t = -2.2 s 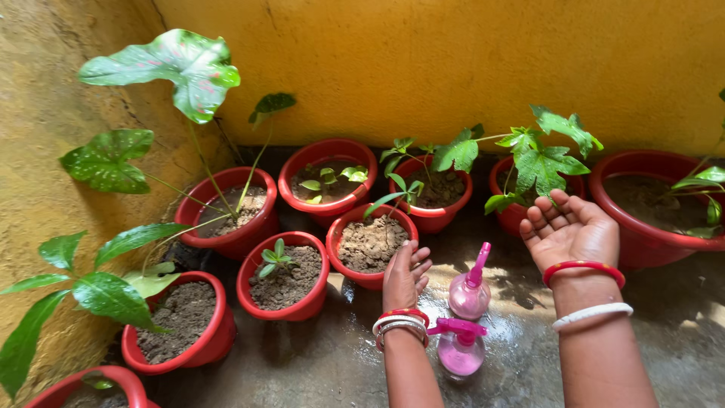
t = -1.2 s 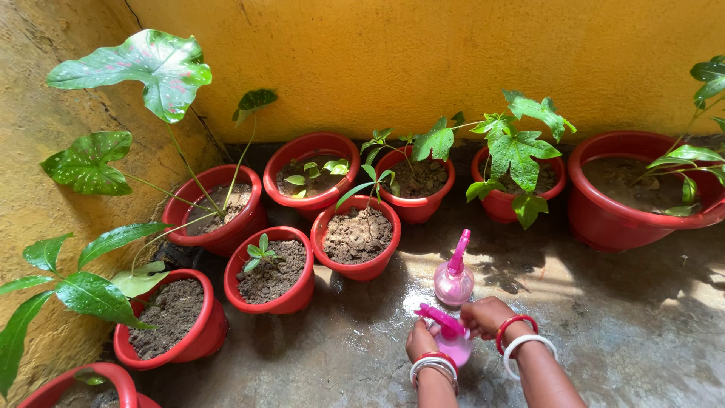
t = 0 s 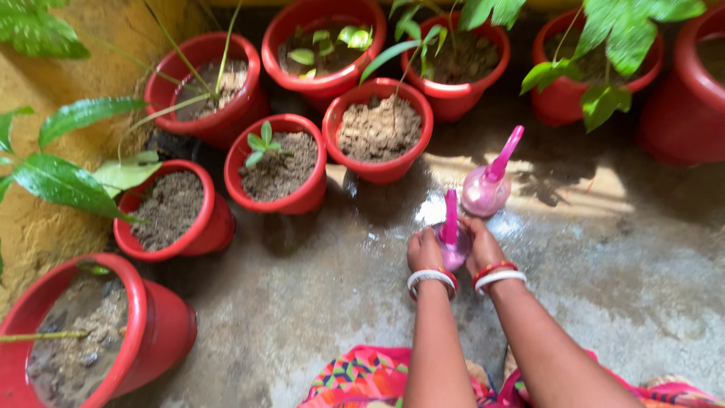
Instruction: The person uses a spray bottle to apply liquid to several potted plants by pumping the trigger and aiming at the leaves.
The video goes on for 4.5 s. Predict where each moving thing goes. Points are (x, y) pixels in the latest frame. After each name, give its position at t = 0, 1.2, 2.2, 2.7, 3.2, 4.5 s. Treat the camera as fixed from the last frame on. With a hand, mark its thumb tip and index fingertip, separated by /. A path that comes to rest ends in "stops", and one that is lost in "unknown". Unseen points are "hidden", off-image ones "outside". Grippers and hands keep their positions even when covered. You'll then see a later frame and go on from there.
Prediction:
pink trigger spray bottle: (451, 238) (410, 154) (234, 116) (317, 66) (451, 94) (459, 110)
left hand: (428, 228)/(430, 232) (418, 181)/(370, 134) (283, 125)/(279, 88) (363, 81)/(343, 36) (481, 95)/(445, 61) (480, 119)/(444, 96)
right hand: (468, 217)/(450, 212) (409, 179)/(405, 148) (278, 162)/(305, 56) (350, 143)/(373, 28) (443, 154)/(438, 81) (429, 156)/(445, 70)

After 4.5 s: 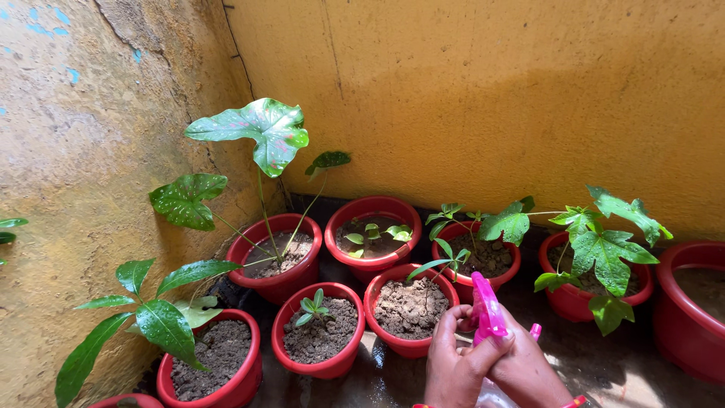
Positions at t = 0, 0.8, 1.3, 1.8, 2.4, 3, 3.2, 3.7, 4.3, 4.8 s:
pink trigger spray bottle: (491, 334) (486, 334) (485, 334) (484, 334) (489, 334) (490, 333) (492, 332) (493, 332) (463, 340) (403, 345)
left hand: (504, 339)/(476, 310) (499, 335)/(476, 306) (497, 340)/(466, 301) (496, 336)/(472, 306) (500, 337)/(477, 306) (504, 335)/(483, 305) (505, 335)/(484, 303) (506, 337)/(483, 304) (478, 338)/(454, 298) (412, 343)/(392, 299)
right hand: (465, 353)/(475, 288) (452, 353)/(457, 301) (454, 350)/(459, 293) (457, 351)/(461, 293) (456, 349)/(465, 294) (460, 342)/(471, 304) (462, 340)/(473, 302) (466, 345)/(477, 294) (433, 354)/(443, 280) (379, 359)/(386, 292)

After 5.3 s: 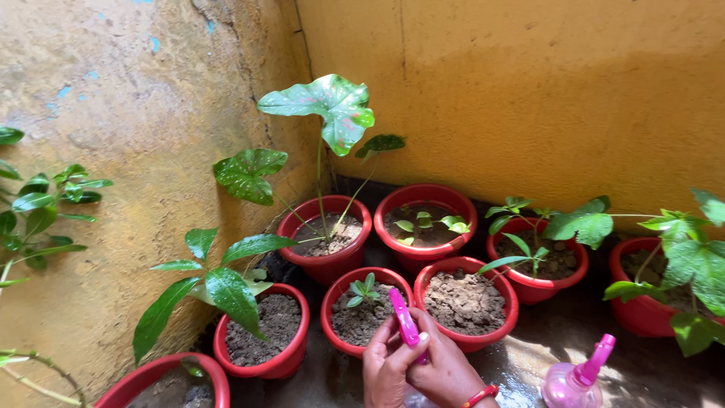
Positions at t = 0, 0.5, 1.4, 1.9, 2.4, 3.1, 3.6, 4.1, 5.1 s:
pink trigger spray bottle: (412, 340) (397, 341) (399, 349) (401, 350) (396, 352) (393, 351) (392, 349) (405, 381) (412, 379)
left hand: (421, 336)/(413, 310) (404, 338)/(399, 320) (407, 347)/(399, 321) (407, 347)/(399, 329) (403, 353)/(395, 335) (399, 350)/(391, 331) (398, 350)/(389, 331) (404, 349)/(394, 331) (411, 343)/(400, 326)
right hand: (402, 360)/(400, 309) (388, 360)/(385, 318) (387, 370)/(390, 314) (392, 370)/(392, 323) (387, 379)/(383, 332) (383, 376)/(383, 330) (383, 375)/(382, 324) (392, 373)/(387, 325) (390, 367)/(388, 328)

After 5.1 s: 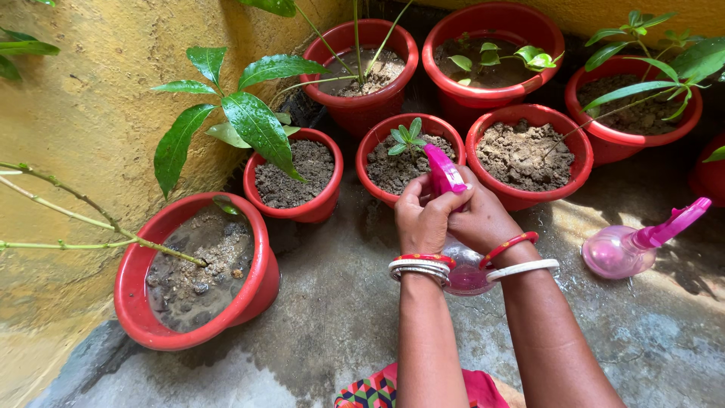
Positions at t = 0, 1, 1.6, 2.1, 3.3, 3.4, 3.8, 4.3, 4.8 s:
pink trigger spray bottle: (457, 227) (455, 224) (458, 221) (455, 218) (303, 247) (270, 215) (124, 48) outside (175, 48)
left hand: (463, 188)/(447, 172) (465, 187)/(446, 166) (470, 185)/(450, 166) (467, 184)/(445, 162) (249, 142)/(241, 120) (185, 80)/(184, 77) unknown
right hand: (431, 214)/(431, 174) (430, 210)/(430, 171) (432, 208)/(433, 176) (431, 210)/(432, 174) (240, 206)/(207, 121) (202, 166)/(149, 81) outside outside outside

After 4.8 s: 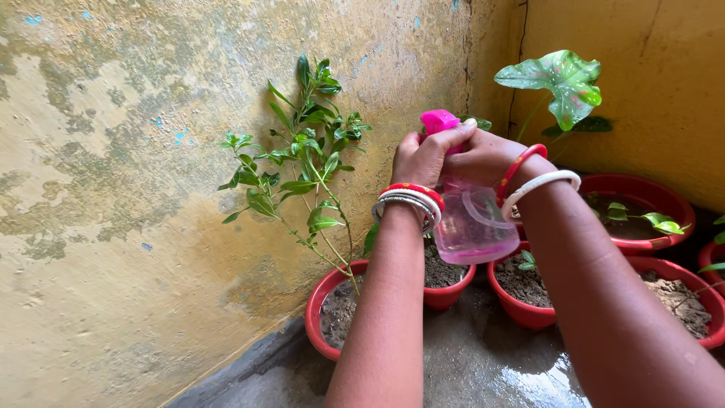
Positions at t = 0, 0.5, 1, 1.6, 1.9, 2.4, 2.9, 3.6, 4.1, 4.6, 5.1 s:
pink trigger spray bottle: (467, 198) (489, 208) (506, 211) (485, 236) (474, 242) (468, 269) (469, 291) (468, 291) (466, 292) (474, 285) (482, 283)
left hand: (464, 121)/(452, 130) (499, 134)/(489, 141) (509, 137)/(496, 151) (481, 175)/(473, 187) (471, 182)/(456, 189) (466, 220)/(455, 218) (465, 237)/(467, 236) (470, 244)/(465, 236) (465, 241)/(462, 237) (477, 239)/(469, 229) (489, 238)/(480, 228)
right hand: (430, 166)/(426, 159) (454, 181)/(451, 168) (465, 185)/(458, 173) (450, 219)/(454, 215) (446, 222)/(448, 219) (445, 247)/(446, 237) (434, 258)/(441, 232) (436, 263)/(437, 228) (432, 265)/(439, 236) (440, 258)/(445, 226) (452, 255)/(454, 223)

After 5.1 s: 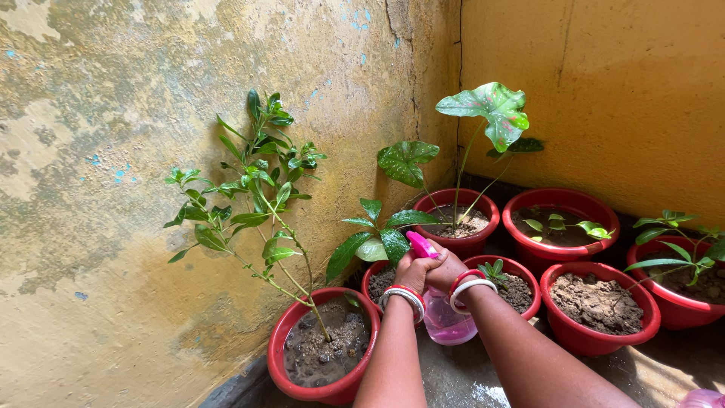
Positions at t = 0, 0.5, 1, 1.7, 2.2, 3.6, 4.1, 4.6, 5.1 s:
pink trigger spray bottle: (442, 298) (458, 294) (461, 295) (374, 251) (289, 242) (297, 225) (295, 221) (292, 221) (285, 221)
left hand: (443, 253)/(435, 244) (462, 247)/(454, 239) (463, 248)/(454, 243) (369, 193)/(364, 189) (270, 167)/(275, 172) (282, 148)/(288, 153) (283, 146)/(285, 162) (279, 153)/(284, 162) (276, 153)/(283, 157)
right hand: (411, 273)/(411, 242) (430, 263)/(427, 236) (432, 264)/(428, 242) (340, 224)/(329, 185) (240, 208)/(231, 164) (251, 201)/(248, 173) (247, 195)/(240, 166) (246, 200)/(239, 170) (235, 203)/(231, 170)

